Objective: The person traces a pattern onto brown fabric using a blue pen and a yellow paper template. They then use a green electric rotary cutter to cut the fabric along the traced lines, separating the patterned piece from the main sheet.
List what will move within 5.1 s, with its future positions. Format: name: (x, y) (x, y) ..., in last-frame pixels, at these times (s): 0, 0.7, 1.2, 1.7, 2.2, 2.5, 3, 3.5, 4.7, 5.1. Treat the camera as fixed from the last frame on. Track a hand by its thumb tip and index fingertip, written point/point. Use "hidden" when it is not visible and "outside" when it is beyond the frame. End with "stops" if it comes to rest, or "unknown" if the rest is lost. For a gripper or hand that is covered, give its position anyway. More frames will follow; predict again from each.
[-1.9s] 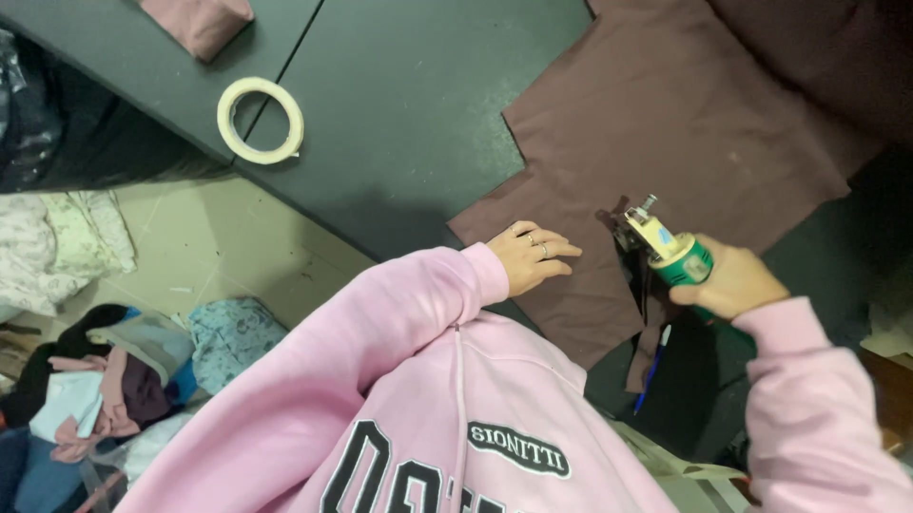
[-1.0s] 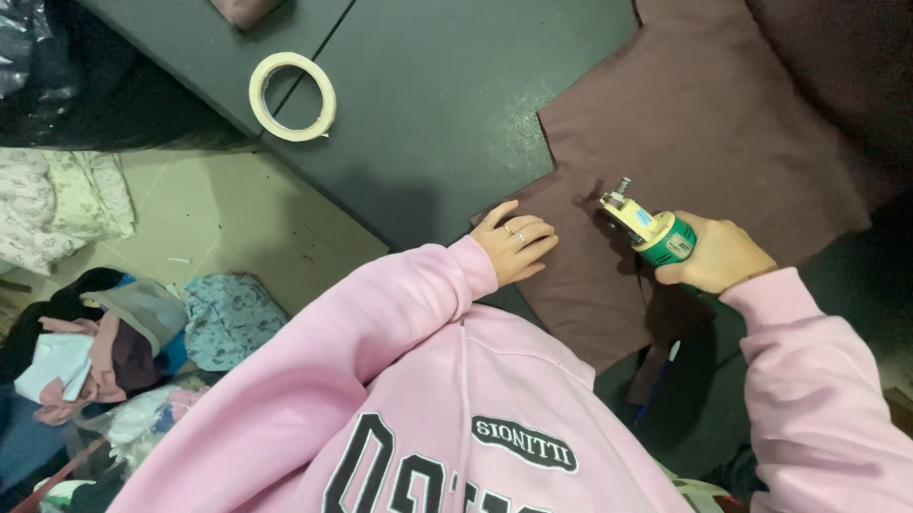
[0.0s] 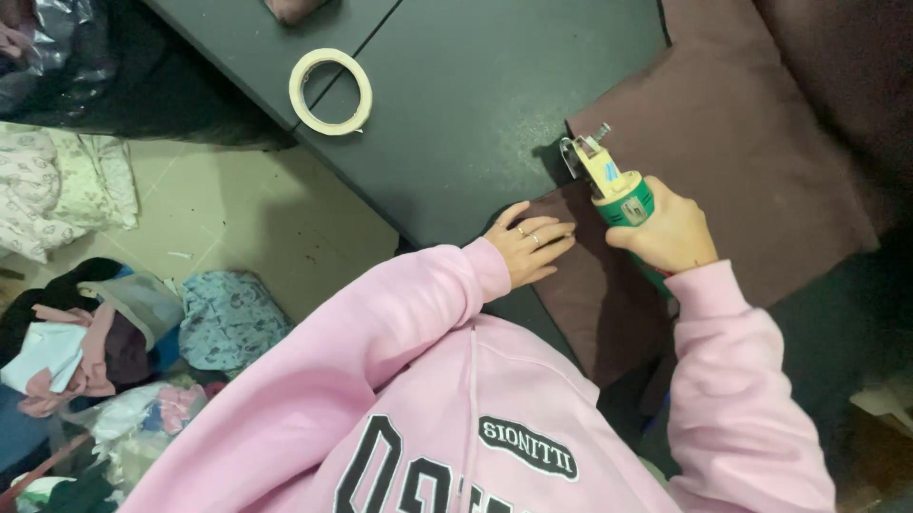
green electric rotary cutter: (623, 201) (632, 408) (636, 366) (627, 349) (618, 335) (617, 344) (639, 404) (637, 386) (628, 344) (616, 321)
left hand: (550, 263)/(566, 237) (526, 214)/(537, 205) (543, 329)/(570, 322) (544, 335)/(567, 329) (540, 328)/(555, 327) (572, 230)/(597, 195) (564, 262)/(587, 244) (543, 325)/(573, 320) (542, 328)/(565, 322) (538, 330)/(563, 325)
right hand: (617, 233)/(632, 192) (613, 429)/(627, 391) (624, 390)/(633, 350) (614, 374)/(622, 334) (605, 358)/(615, 320) (607, 367)/(616, 331) (621, 421)/(631, 384) (619, 408)/(631, 374) (614, 368)/(623, 331) (604, 345)/(613, 307)

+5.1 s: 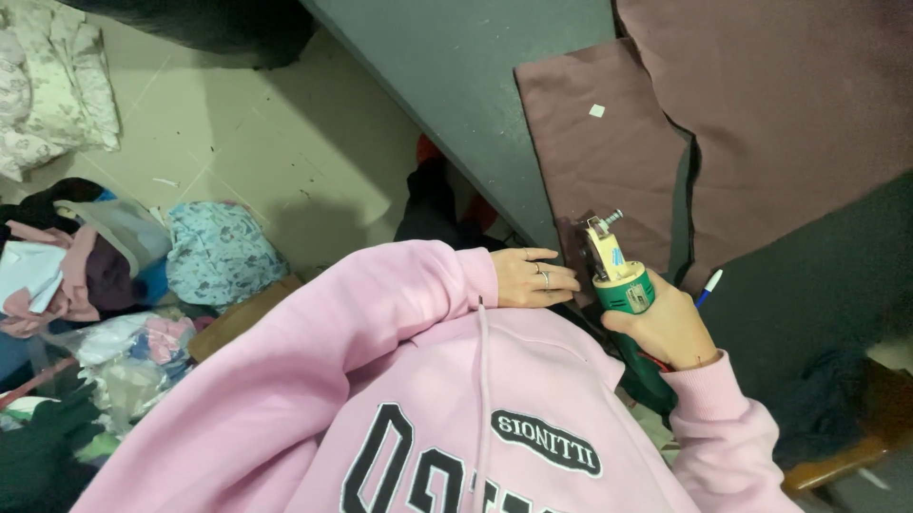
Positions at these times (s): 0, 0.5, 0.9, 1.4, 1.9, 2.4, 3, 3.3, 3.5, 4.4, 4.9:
green electric rotary cutter: (623, 291) (606, 250) (590, 217) (591, 205) (614, 281) (614, 309) (607, 272) (603, 259) (590, 288) (566, 264) (589, 238)
narrow brown fabric scrap strip: hidden (594, 222) (594, 222) (594, 222) (594, 222) (594, 222) (594, 222) (594, 222) (594, 222) (594, 222) (550, 112)
left hand: (539, 298)/(566, 293) (539, 297)/(564, 294) (535, 297)/(560, 295) (531, 295)/(550, 296) (535, 178)/(567, 167) (523, 195)/(559, 189) (522, 200)/(556, 196) (522, 199)/(553, 194) (519, 202)/(552, 192) (511, 201)/(544, 189) (510, 201)/(544, 190)
right hand: (608, 316)/(622, 275) (589, 281)/(605, 247) (573, 244)/(593, 214) (571, 231)/(591, 208) (598, 306)/(614, 265) (594, 330)/(615, 292) (586, 294)/(608, 259) (581, 284)/(602, 251) (566, 304)/(587, 271) (540, 262)/(559, 258) (561, 241)/(580, 234)

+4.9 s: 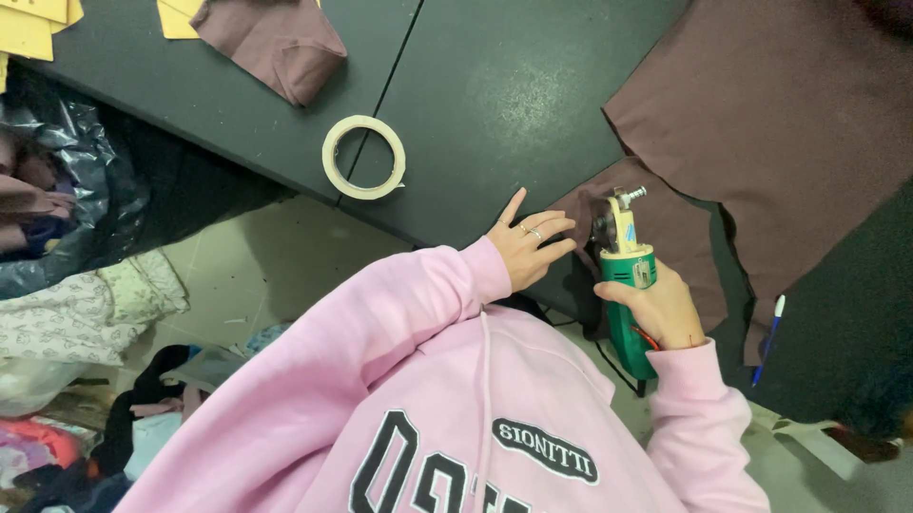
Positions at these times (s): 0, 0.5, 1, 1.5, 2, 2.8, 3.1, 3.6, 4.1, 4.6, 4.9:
green electric rotary cutter: (626, 276) (627, 255) (590, 286) (563, 279) (570, 256) (604, 229) (621, 260) (700, 176) (754, 273) (757, 361) (754, 348)
brown fabric piece with white sticker: (668, 239) (668, 239) (668, 239) (668, 239) (668, 239) (668, 239) (668, 239) (668, 239) (668, 239) (630, 227) (429, 123)
narrow brown fabric scrap strip: (581, 245) (590, 202) (613, 120) (594, 77) (578, 68) (570, 88) (350, 161) outside hidden hidden hidden
left hand: (542, 260)/(571, 245) (554, 209)/(566, 196) (545, 199)/(552, 199) (538, 201)/(548, 201) (537, 199)/(545, 200) (520, 207)/(530, 209) (409, 227)/(416, 227) outside (471, 231)/(472, 219) (578, 197)/(555, 168) (396, 113)/(352, 62)
right hand: (601, 288)/(617, 273) (603, 272)/(622, 250) (562, 288)/(580, 283) (546, 266)/(551, 272) (561, 243)/(556, 250) (598, 212)/(591, 221) (605, 255)/(603, 248) (666, 187)/(639, 205) (748, 262)/(717, 267) (756, 355)/(741, 348) (745, 345)/(736, 340)

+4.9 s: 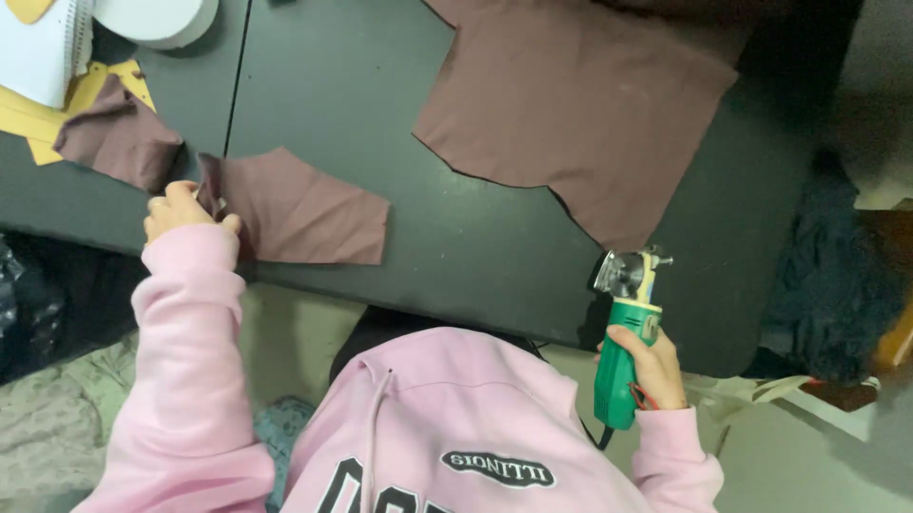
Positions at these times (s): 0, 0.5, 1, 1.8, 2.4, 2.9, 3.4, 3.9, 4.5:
green electric rotary cutter: (628, 331) (595, 311) (597, 301) (628, 250) (649, 214) (666, 191) (731, 201) (724, 178) (717, 154)
brown fabric piece with white sticker: (297, 211) (275, 196) stops
left hand: (246, 213)/(196, 185) (558, 242)/(579, 230) (553, 255)/(576, 241) (557, 253)/(579, 238) (559, 252)/(580, 238) (582, 240)/(597, 225) (593, 237)/(602, 231) (611, 241)/(611, 222) (616, 177)/(634, 158)
right hand: (616, 329)/(615, 327) (579, 302)/(585, 302) (581, 290)/(587, 292) (613, 239)/(613, 246) (637, 199)/(633, 210) (657, 181)/(651, 191) (722, 229)/(714, 200) (715, 207)/(706, 169) (709, 183)/(703, 145)

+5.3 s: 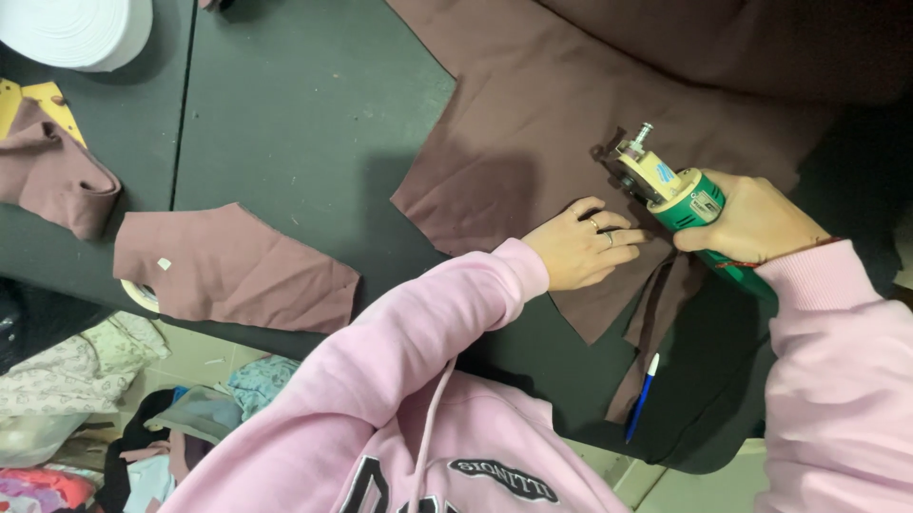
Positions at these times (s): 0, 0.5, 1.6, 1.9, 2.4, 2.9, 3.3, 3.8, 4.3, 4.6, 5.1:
green electric rotary cutter: (686, 202) (653, 170) (575, 86) (557, 67) (669, 187) (708, 386) (702, 370) (695, 352) (671, 337) (644, 325) (594, 313)
left hand: (608, 271)/(632, 251) (607, 269)/(631, 249) (604, 264)/(633, 242) (609, 268)/(638, 247) (498, 170)/(504, 148) (563, 380)/(582, 367) (580, 369)/(585, 348) (584, 366)/(590, 347) (585, 369)/(594, 351) stops
right hand: (679, 244)/(676, 195) (650, 210)/(646, 166) (570, 130)/(579, 94) (553, 115)/(565, 78) (659, 232)/(693, 178) (700, 419)/(699, 366) (691, 400)/(692, 346) (685, 386)/(681, 331) (667, 378)/(664, 325) (644, 368)/(642, 315) (599, 357)/(597, 296)

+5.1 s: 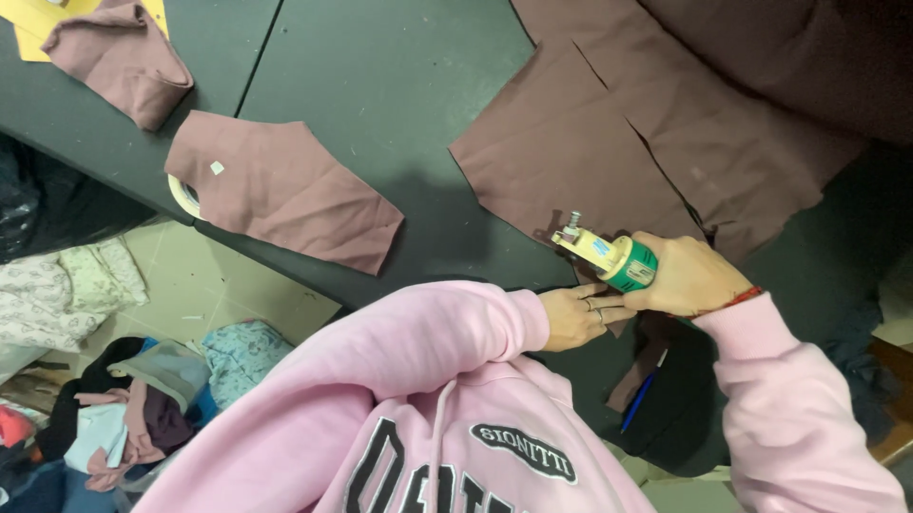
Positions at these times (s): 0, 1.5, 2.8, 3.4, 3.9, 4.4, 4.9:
green electric rotary cutter: (625, 265) (567, 279) (528, 149) (473, 235) (474, 211) (508, 187) (548, 161)
wide brown fabric scrap strip: hidden (500, 215) (481, 168) (437, 131) (452, 144) (467, 158) (472, 159)
left hand: (589, 334)/(599, 323) (501, 265)/(513, 258) (502, 223)/(505, 216) (445, 179)/(467, 144) (440, 166)/(465, 158) stops
right hand: (624, 302)/(628, 253) (544, 292)/(559, 271) (509, 173)/(528, 156) (460, 216)/(472, 220) (475, 185)/(477, 195) (514, 159)/(508, 174) (555, 126)/(544, 149)

